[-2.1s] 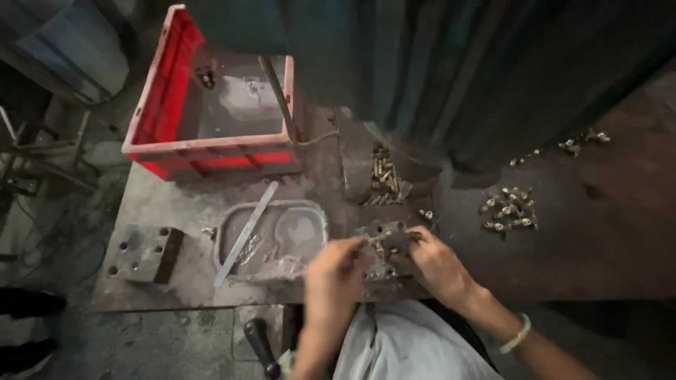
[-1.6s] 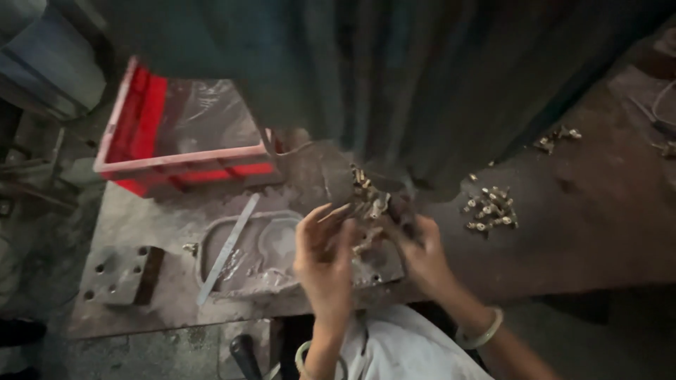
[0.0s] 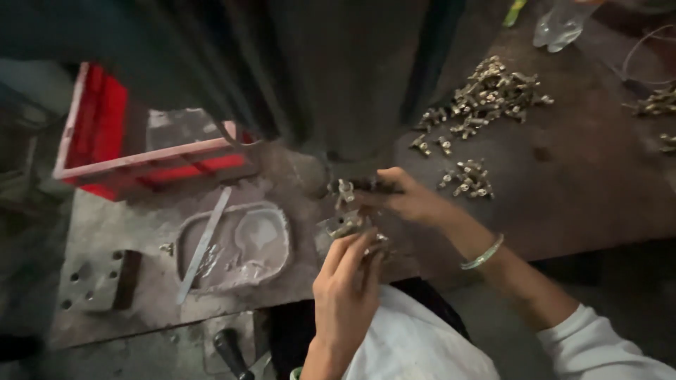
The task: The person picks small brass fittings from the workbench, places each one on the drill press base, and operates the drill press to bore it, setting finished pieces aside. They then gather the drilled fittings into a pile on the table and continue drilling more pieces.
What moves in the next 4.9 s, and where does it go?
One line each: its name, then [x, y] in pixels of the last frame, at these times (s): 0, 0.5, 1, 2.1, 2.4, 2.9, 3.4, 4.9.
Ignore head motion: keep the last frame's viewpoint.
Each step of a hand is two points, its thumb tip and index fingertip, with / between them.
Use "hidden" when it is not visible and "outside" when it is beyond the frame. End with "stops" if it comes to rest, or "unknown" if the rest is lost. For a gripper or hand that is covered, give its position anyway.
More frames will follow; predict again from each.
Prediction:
dark rag: [375, 186] [368, 178] [368, 181] [373, 187] [368, 190] [365, 189] [373, 185] [384, 277]
brass T-shaped fitting: [344, 192] [347, 189] [346, 188] [350, 181] [346, 185] [344, 187] [350, 184] [357, 272]
brass T-shaped fitting: [375, 245] [356, 241] [337, 237] stops
small brass pin: hidden [391, 218] hidden [275, 254] [293, 257] [338, 258] hidden hidden
left hand: [376, 256]/[372, 231] [350, 268]/[352, 235] [406, 241]/[405, 224] [271, 255]/[274, 245] [290, 271]/[292, 262] [348, 272]/[341, 266] [334, 242]/[328, 216] [352, 283]/[349, 267]
right hand: [358, 197]/[345, 191] [357, 198]/[342, 193] [359, 199]/[350, 196] [354, 198]/[343, 191] [351, 196]/[340, 193] [348, 198]/[339, 193] [352, 199]/[343, 197] [383, 285]/[384, 272]

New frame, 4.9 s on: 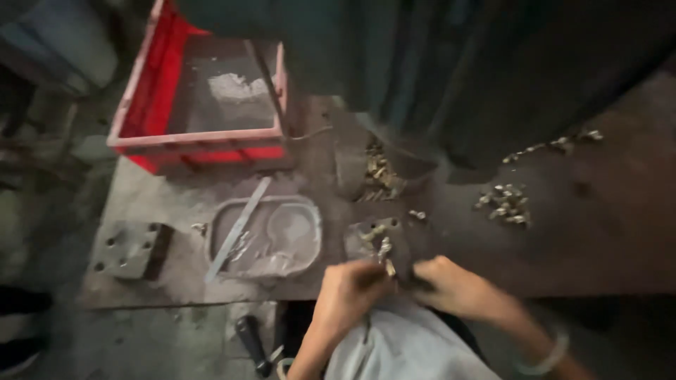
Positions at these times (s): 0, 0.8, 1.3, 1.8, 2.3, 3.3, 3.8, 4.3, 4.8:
dark rag: [415, 280] [428, 204] [412, 205] [405, 186] [415, 184] [408, 184] [418, 183] [419, 188] [421, 190]
brass T-shaped fitting: [372, 234] [403, 189] [393, 188] [384, 187] [386, 196] [382, 190] [393, 185] stops
brass T-shaped fitting: hidden hidden hidden [451, 276] [392, 242] [397, 239] [383, 246] stops
small brass pin: hidden hidden hidden hidden hidden [421, 230] [377, 233] [336, 236] [299, 239]
left hand: [386, 282]/[384, 264] [404, 200]/[392, 173] [467, 225]/[469, 200] [454, 289]/[457, 274] [389, 266]/[405, 243] [388, 272]/[400, 243] [430, 234]/[428, 221] [294, 262]/[307, 239] [300, 247]/[305, 236]
right hand: [413, 287]/[416, 274] [407, 210]/[402, 203] [387, 205]/[378, 194] [395, 200]/[388, 184] [414, 197]/[403, 184] [405, 199]/[390, 178] [401, 199]/[388, 193] [407, 202]/[398, 191] [401, 195]/[391, 187]

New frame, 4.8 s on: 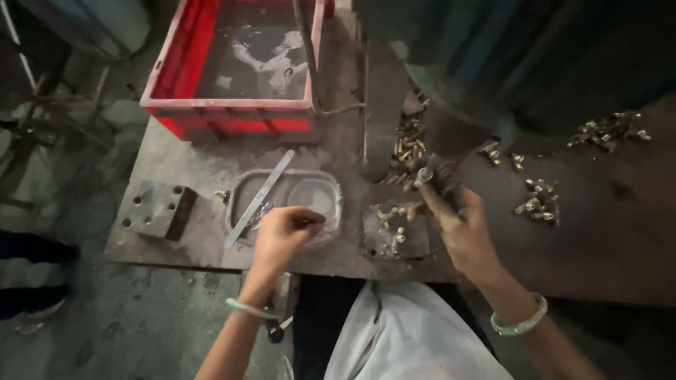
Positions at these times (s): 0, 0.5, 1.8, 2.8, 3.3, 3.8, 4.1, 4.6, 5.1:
dark rag: [448, 184] [447, 180] [452, 179] [414, 232] [442, 188] [436, 196] [436, 190] [434, 171] [442, 179]
brass T-shaped fitting: [391, 215] [391, 215] [384, 231] [410, 193] [424, 172] [403, 189] [414, 182] [407, 185] [412, 183]
brass T-shaped fitting: hidden hidden hidden hidden hidden hidden hidden [458, 255] [428, 243]
small brass pin: [316, 223] [389, 260] hidden hidden hidden hidden hidden hidden hidden
left hand: [316, 230]/[321, 220] [382, 274]/[380, 264] [383, 240]/[375, 217] [314, 197]/[310, 177] [418, 186]/[406, 157] [489, 247]/[495, 230] [527, 215]/[522, 208] [441, 268]/[443, 243] [410, 259]/[411, 227]
right hand: [427, 187]/[417, 177] [424, 185]/[414, 175] [427, 188]/[417, 180] [436, 260]/[426, 251] [424, 194]/[417, 179] [412, 192]/[405, 193] [419, 200]/[408, 193] [423, 193]/[414, 192] [425, 194]/[413, 192]

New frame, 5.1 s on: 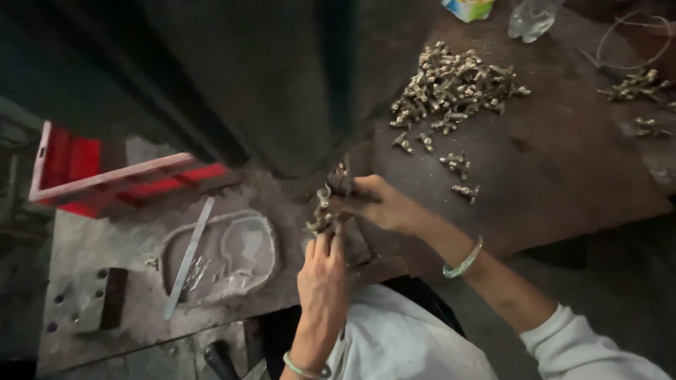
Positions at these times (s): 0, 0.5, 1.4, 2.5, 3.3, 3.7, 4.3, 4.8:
brass T-shaped fitting: [323, 197] [319, 194] [315, 193] [325, 186] stops
brass T-shaped fitting: [319, 223] [319, 223] [319, 223] [319, 223] [319, 223] [321, 236] [324, 254] [330, 260]
brass T-shaped fitting: [351, 248] [330, 243] stops
left hand: [348, 268]/[339, 237] [417, 161]/[415, 136] [378, 292]/[382, 271] [265, 271]/[266, 264] [311, 245]/[304, 232] [324, 234]/[318, 218] [322, 265]/[316, 246] [326, 271]/[318, 250]
right hand: [334, 205]/[326, 205] [330, 214]/[332, 201] [334, 203]/[337, 187] [330, 198]/[322, 193] stops

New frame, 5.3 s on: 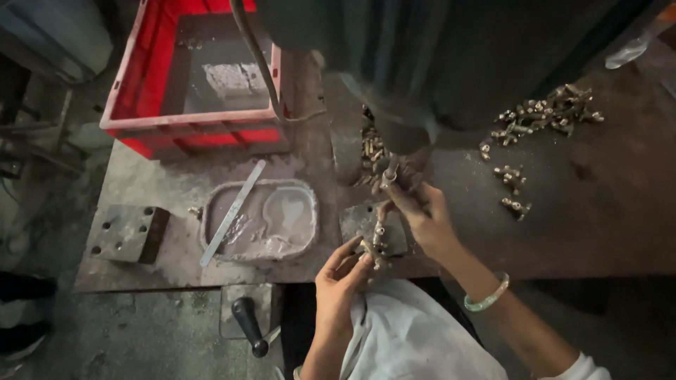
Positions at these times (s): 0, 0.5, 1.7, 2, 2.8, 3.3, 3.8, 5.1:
dark rag: [410, 180] [408, 178] [419, 246] [389, 223] [410, 194] [414, 175] [412, 178] [404, 192]
brass T-shaped fitting: [372, 252] [368, 254] hidden hidden [391, 177] [389, 169] [389, 169] [383, 174]
left hand: [368, 260]/[361, 239] [364, 261]/[355, 240] [301, 227]/[301, 215] [348, 235]/[345, 215] [392, 198]/[352, 167] [376, 240]/[365, 200] [374, 245]/[370, 212] [379, 237]/[370, 205]
right hand: [391, 189]/[382, 187] [392, 188]/[382, 184] [426, 267]/[419, 257] [405, 243]/[391, 232] [398, 199]/[392, 198] [395, 185]/[385, 182] [391, 187]/[384, 189] [383, 192]/[380, 204]

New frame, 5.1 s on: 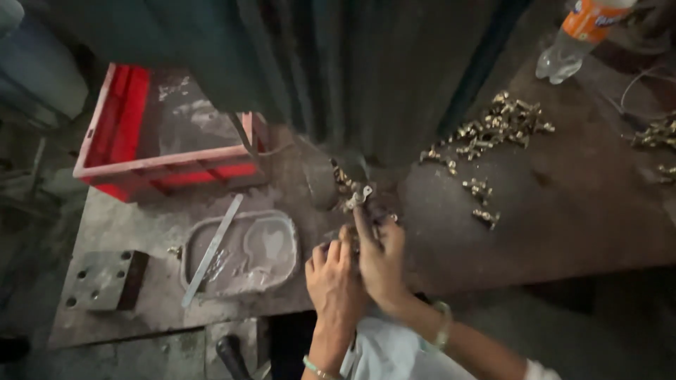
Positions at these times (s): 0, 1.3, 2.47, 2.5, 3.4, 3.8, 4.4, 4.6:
dark rag: [378, 213] [382, 204] [390, 214] [397, 231] [407, 208] [482, 186] [558, 191] [550, 188]
brass T-shaped fitting: hidden [351, 270] [363, 212] [367, 226] hidden hidden hidden hidden
handful of brass fittings: [481, 203] [481, 203] [481, 203] [481, 203] [481, 203] [492, 195] [580, 179] [578, 172]
left hand: [359, 259]/[347, 228] [346, 277]/[337, 254] [353, 248]/[357, 224] [351, 257]/[356, 233] [353, 289]/[352, 270] [418, 300]/[418, 283] [466, 157]/[442, 145] [507, 185]/[494, 162]
right hand: [358, 215]/[356, 227] [365, 214]/[357, 208] [379, 233]/[371, 221] [383, 237]/[373, 224] [412, 229]/[417, 220] [464, 197]/[481, 197] [535, 193]/[544, 186] [515, 215]/[544, 175]

